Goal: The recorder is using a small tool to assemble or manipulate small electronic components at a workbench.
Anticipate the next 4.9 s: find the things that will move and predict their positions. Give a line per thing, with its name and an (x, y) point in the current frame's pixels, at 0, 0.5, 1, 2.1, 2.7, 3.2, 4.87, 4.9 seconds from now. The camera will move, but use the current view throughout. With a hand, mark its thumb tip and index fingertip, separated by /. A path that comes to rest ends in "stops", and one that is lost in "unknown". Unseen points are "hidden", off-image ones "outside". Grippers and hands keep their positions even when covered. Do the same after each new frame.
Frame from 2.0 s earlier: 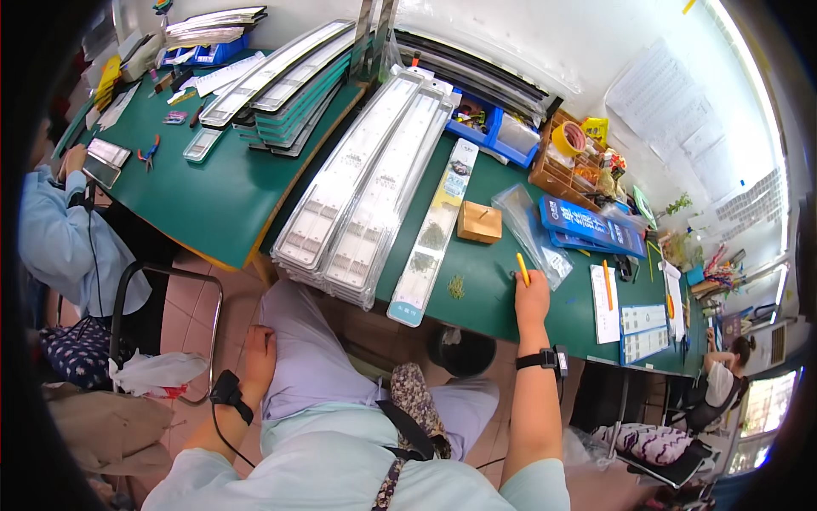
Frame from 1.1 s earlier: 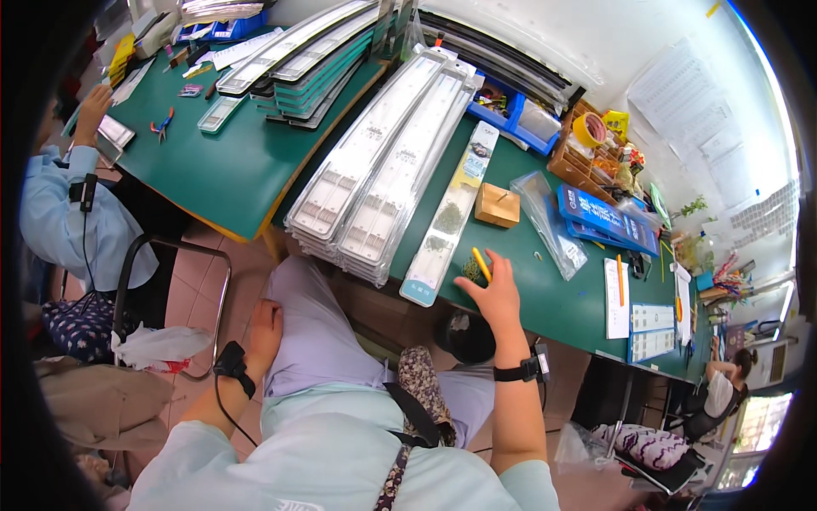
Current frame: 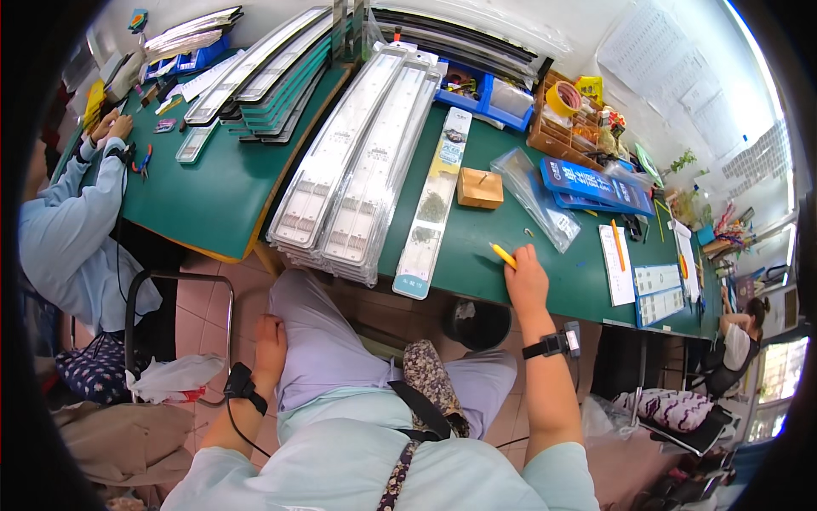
yellow utility knife: (506, 257) (552, 268) (555, 265) (563, 267) (568, 266) (578, 259) (487, 201) (488, 205)
wooden block with metal pin: (480, 188) (480, 188) (480, 188) (480, 188) (480, 188) (480, 188) (473, 224) (472, 228)
left hand: (280, 328)/(280, 324) (382, 331)/(390, 321) (453, 248)/(459, 220) (268, 471)/(258, 460) (237, 430)/(228, 434) (261, 425)/(263, 420) (439, 344)/(445, 333) (438, 343)/(444, 333)
right hand: (510, 263)/(517, 260) (551, 275)/(556, 274) (557, 272)/(562, 272) (561, 268)/(565, 272) (565, 266)/(571, 272) (573, 259)/(577, 268) (473, 210)/(479, 215) (473, 213)/(478, 217)

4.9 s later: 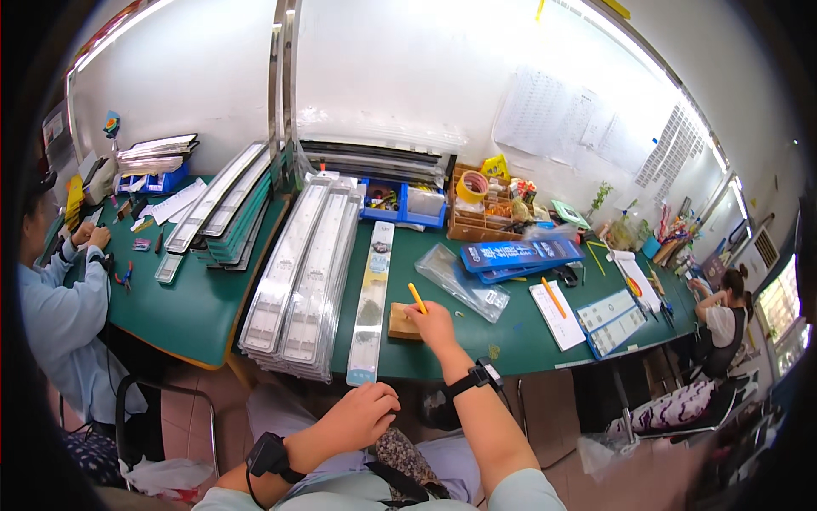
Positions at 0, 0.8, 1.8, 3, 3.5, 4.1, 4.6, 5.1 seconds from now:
yellow utility knife: (419, 300) (500, 343) (508, 336) (504, 327) (509, 320) (510, 326) (456, 382) (450, 387)
left hand: (392, 420)/(395, 411) (382, 377)/(381, 356) (410, 341)/(418, 326) (414, 351)/(421, 331) (400, 355)/(413, 333) (399, 387)/(406, 375) (429, 398)/(422, 386) (424, 394)/(412, 391)
right hand: (406, 310)/(413, 313) (490, 357)/(497, 344) (500, 350)/(506, 344) (501, 334)/(506, 336) (501, 329)/(508, 331) (498, 336)/(501, 337) (437, 390)/(440, 384) (431, 394)/(438, 393)

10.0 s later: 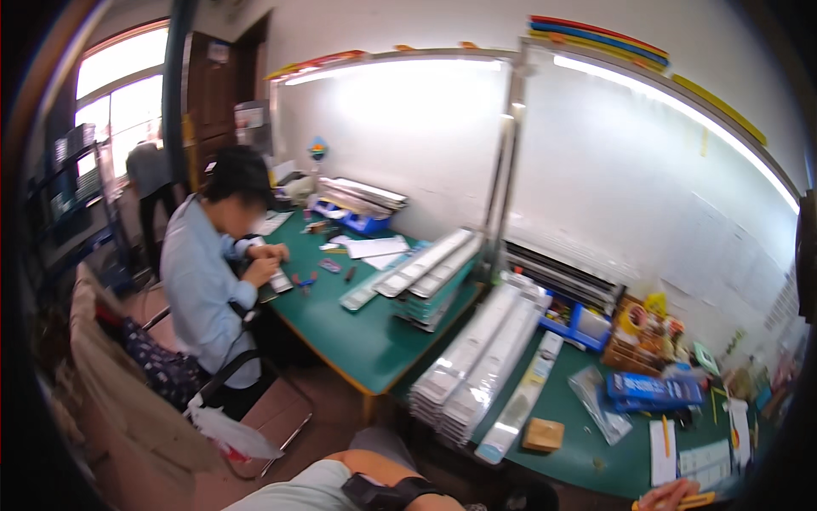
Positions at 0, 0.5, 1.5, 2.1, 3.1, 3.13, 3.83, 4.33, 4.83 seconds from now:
yellow utility knife: (679, 502) hidden hidden hidden (572, 508) (568, 505) outside outside outside
single thin green component: hidden hidden hidden hidden hidden hidden (537, 495) (543, 505) (544, 510)
left hand: outside outside/(540, 501) (558, 501)/(552, 490) (556, 495)/(546, 490) (539, 497)/(533, 494) (538, 496)/(532, 492) (527, 498)/(525, 494) (526, 504)/(533, 497) (520, 503)/(532, 495)
right hand: (689, 491)/(679, 488) (661, 477)/(646, 492) (562, 493)/(564, 496) (551, 496)/(560, 501) (545, 496)/(551, 495) (543, 495)/(550, 493) (538, 499)/(545, 491) outside/(580, 486) outside/(567, 502)

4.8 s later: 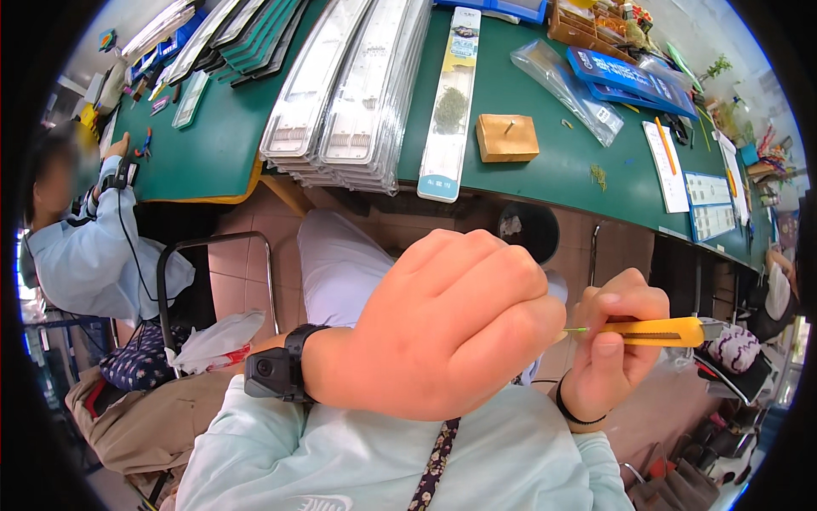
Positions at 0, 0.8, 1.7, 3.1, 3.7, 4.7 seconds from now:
yellow utility knife: (648, 332) (643, 370) (635, 335) (644, 401) (647, 398) (640, 394)
single thin green component: (576, 330) (576, 340) hidden (556, 378) (567, 369) (559, 371)
left hand: (524, 315)/(547, 311) (520, 332)/(546, 322) (556, 328)/(556, 313) (532, 367)/(537, 356) (548, 374)/(534, 398) (539, 372)/(542, 356)
right hand: (597, 340)/(613, 296) (542, 336)/(579, 324) (588, 307)/(596, 300) (526, 375)/(567, 361) (544, 376)/(578, 356) (526, 377)/(569, 360)

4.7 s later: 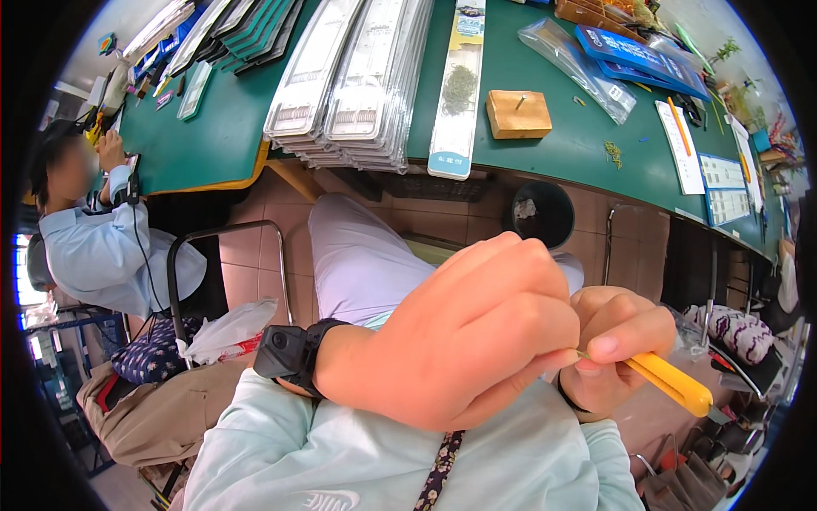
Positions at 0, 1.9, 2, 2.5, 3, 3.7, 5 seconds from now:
yellow utility knife: (666, 379) (655, 333) (655, 316) hidden hidden hidden (622, 255)
left hand: (559, 354)/(563, 336) (569, 334)/(594, 320) (568, 333)/(583, 314) (584, 303)/(592, 293) (565, 287)/(575, 285) (567, 269)/(566, 254) (565, 245)/(577, 241)
right hand: (544, 361)/(592, 341) (598, 292)/(617, 291) (604, 292)/(616, 286) (598, 256)/(602, 256) (583, 253)/(583, 247) (576, 257)/(574, 233) (587, 230)/(590, 235)

